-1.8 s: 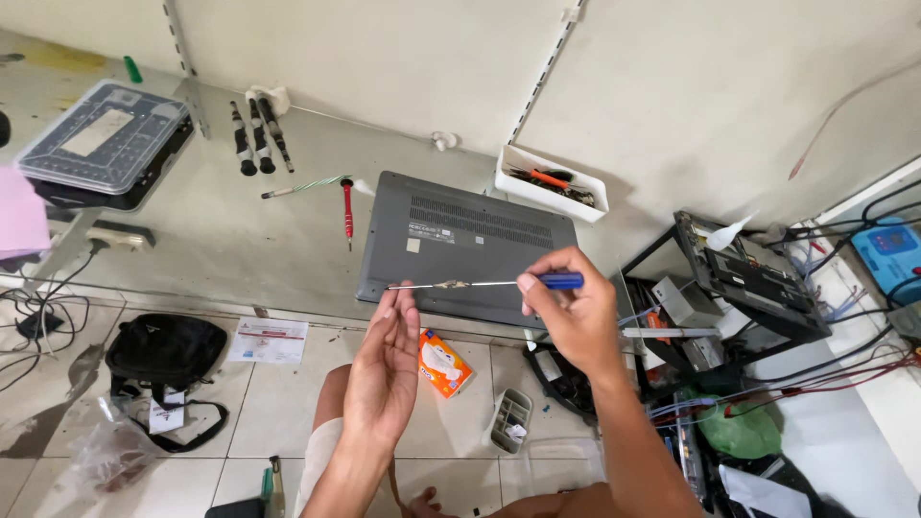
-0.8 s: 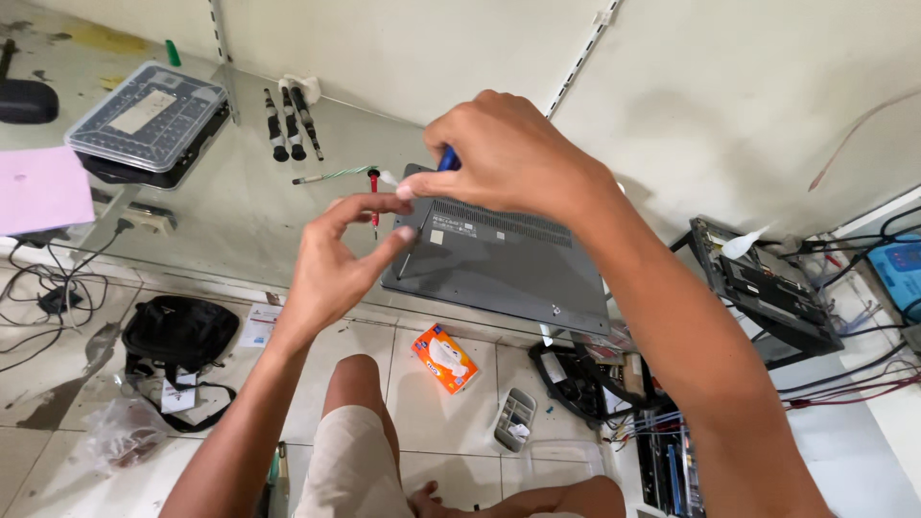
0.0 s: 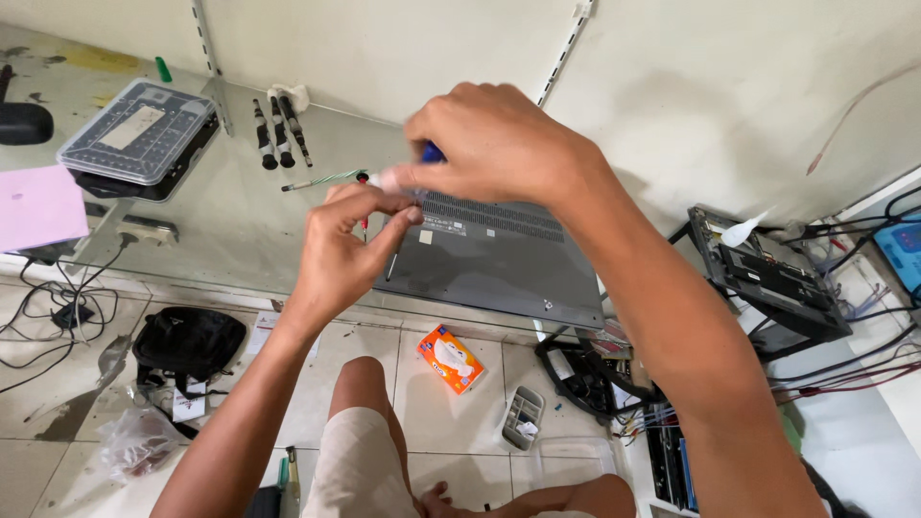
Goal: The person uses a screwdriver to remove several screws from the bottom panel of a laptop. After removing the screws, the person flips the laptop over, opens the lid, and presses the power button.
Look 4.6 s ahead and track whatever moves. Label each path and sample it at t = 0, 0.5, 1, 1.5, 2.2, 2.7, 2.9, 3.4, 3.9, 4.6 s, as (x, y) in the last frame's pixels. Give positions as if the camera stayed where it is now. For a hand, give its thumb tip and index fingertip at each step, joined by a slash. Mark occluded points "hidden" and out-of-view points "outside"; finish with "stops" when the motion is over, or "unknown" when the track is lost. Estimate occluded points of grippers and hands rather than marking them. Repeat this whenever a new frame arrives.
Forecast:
blue-handled screwdriver: (412, 210) (409, 212) (409, 210) (404, 209) (406, 212) (409, 211) (405, 206) (380, 146) (359, 191) (357, 205)
left hand: (413, 215)/(416, 219) (407, 216)/(420, 215) (414, 214)/(404, 215) (407, 214)/(407, 216) (332, 211)/(362, 183) (403, 264)/(410, 246) (414, 248)/(416, 237) (355, 173)/(358, 174) (342, 199)/(329, 173) (504, 197)/(466, 183)
right hand: (394, 179)/(446, 179) (411, 183)/(422, 178) (381, 165)/(455, 169) (389, 203)/(400, 161) (370, 194)/(441, 179) (405, 197)/(430, 186) (402, 196)/(422, 186) (607, 227)/(611, 225) (603, 291)/(595, 298) (568, 314)/(604, 307)

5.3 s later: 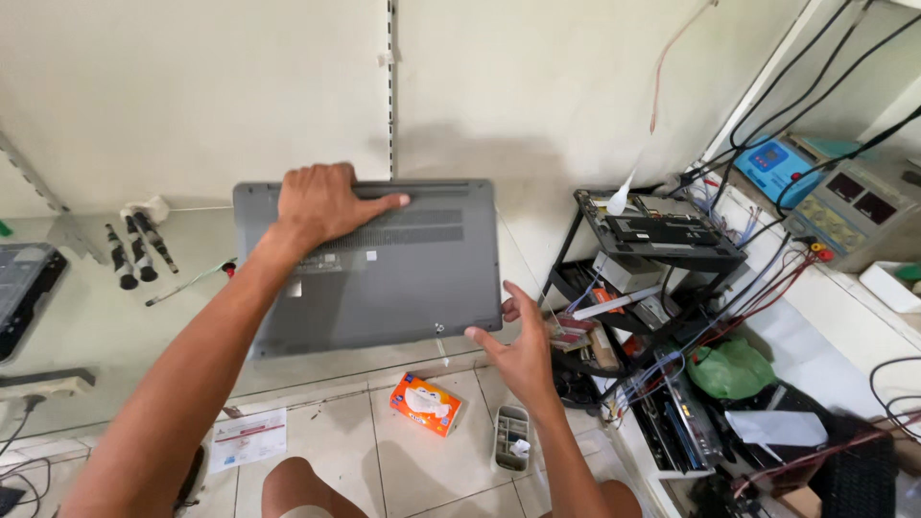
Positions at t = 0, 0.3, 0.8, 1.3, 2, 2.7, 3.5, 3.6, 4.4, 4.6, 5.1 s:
grey laptop: (371, 266) (424, 145) (384, 229) (411, 287) (406, 293) (401, 298) (405, 301) (405, 300) (399, 264) (399, 252) (400, 249)
left hand: (407, 200)/(349, 200) (359, 48)/(297, 94) (155, 157)/(287, 148) (319, 250)/(316, 269) (328, 257)/(299, 244) (324, 252)/(328, 234) (296, 354)/(303, 338) (300, 362)/(307, 351) (322, 358)/(300, 331) (317, 358)/(303, 329) (299, 241)/(289, 221)
right hand: (471, 333)/(508, 286) (566, 218)/(596, 197) (447, 259)/(416, 241) (426, 322)/(402, 308) (401, 360)/(386, 316) (480, 297)/(473, 277) (444, 361)/(435, 327) (444, 357)/(435, 326) (432, 154)/(441, 147) (424, 116)/(427, 114) (431, 139)/(427, 112)

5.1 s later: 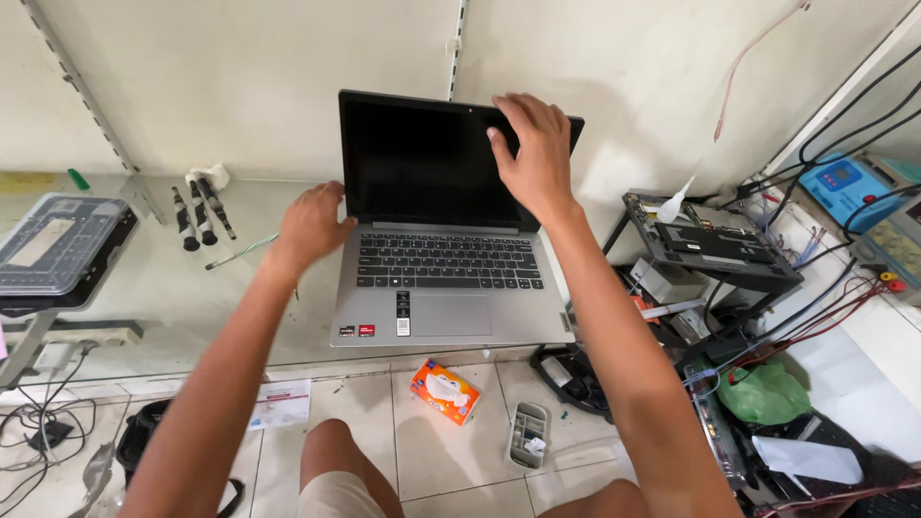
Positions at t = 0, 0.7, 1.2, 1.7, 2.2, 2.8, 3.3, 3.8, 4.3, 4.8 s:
left hand: (348, 220)/(341, 200) (362, 220)/(357, 215) (347, 220)/(353, 213) (346, 218)/(350, 207) (344, 203)/(349, 194) (360, 205)/(337, 214) (424, 278)/(418, 248) (426, 279)/(419, 251) (421, 271)/(406, 243) (449, 297)/(440, 267)
right hand: (495, 129)/(494, 101) (404, 234)/(382, 221) (442, 239)/(420, 228) (552, 222)/(546, 206) (550, 221)/(541, 211) (587, 190)/(588, 166) (508, 139)/(515, 165) (510, 149)/(511, 141) (531, 160)/(530, 158) (444, 287)/(441, 257)

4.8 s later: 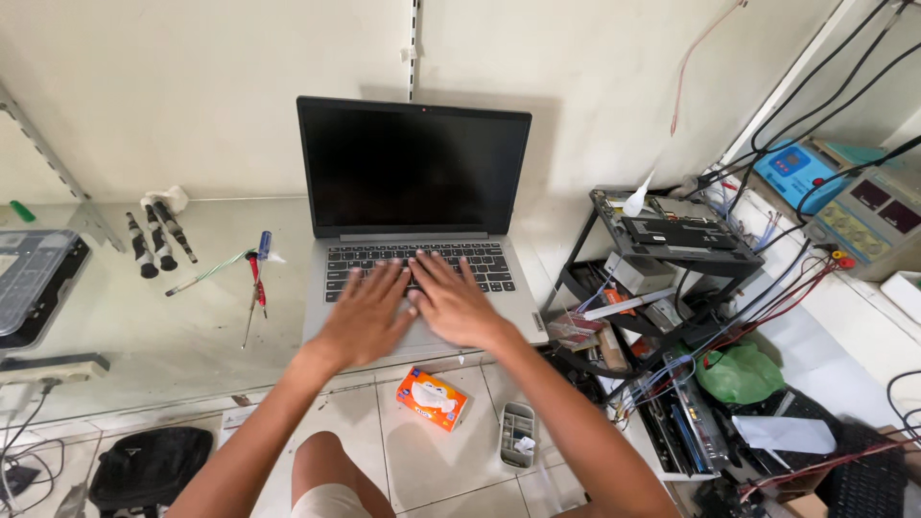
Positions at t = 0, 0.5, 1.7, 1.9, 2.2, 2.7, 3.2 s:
left hand: (418, 305)/(409, 275) (369, 306)/(349, 272) (367, 305)/(351, 270) (366, 305)/(349, 271) (376, 304)/(341, 269) (303, 229)/(306, 216) (310, 228)/(311, 221)
right hand: (413, 295)/(409, 265) (499, 273)/(508, 264) (430, 103)/(428, 114) (423, 108)/(426, 102) (459, 265)/(462, 241) (511, 217)/(515, 215) (509, 227)/(511, 219)

